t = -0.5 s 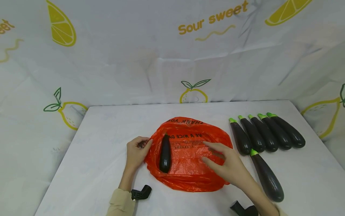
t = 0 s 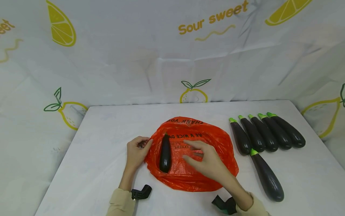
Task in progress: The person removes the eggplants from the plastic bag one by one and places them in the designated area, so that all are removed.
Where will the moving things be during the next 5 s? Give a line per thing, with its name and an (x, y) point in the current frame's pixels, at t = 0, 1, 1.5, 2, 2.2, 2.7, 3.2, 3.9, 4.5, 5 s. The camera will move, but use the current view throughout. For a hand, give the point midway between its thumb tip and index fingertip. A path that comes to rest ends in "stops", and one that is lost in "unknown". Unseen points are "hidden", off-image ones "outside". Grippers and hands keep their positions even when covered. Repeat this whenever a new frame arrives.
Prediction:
dark purple eggplant with green stem: (165, 154) (165, 154) (165, 154) (167, 154) (168, 154) (174, 153) (180, 154) (189, 157) (203, 155) (219, 155)
right hand: (186, 151) (169, 154) (168, 153) (170, 154) (172, 154) (178, 152) (185, 154) (194, 158) (208, 157) (226, 158)

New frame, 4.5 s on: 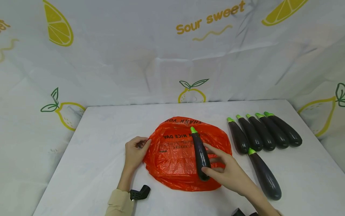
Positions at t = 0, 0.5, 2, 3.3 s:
dark purple eggplant with green stem: (201, 155) (217, 155) (283, 172) (280, 176)
right hand: (206, 157) (224, 158) (292, 174) (287, 178)

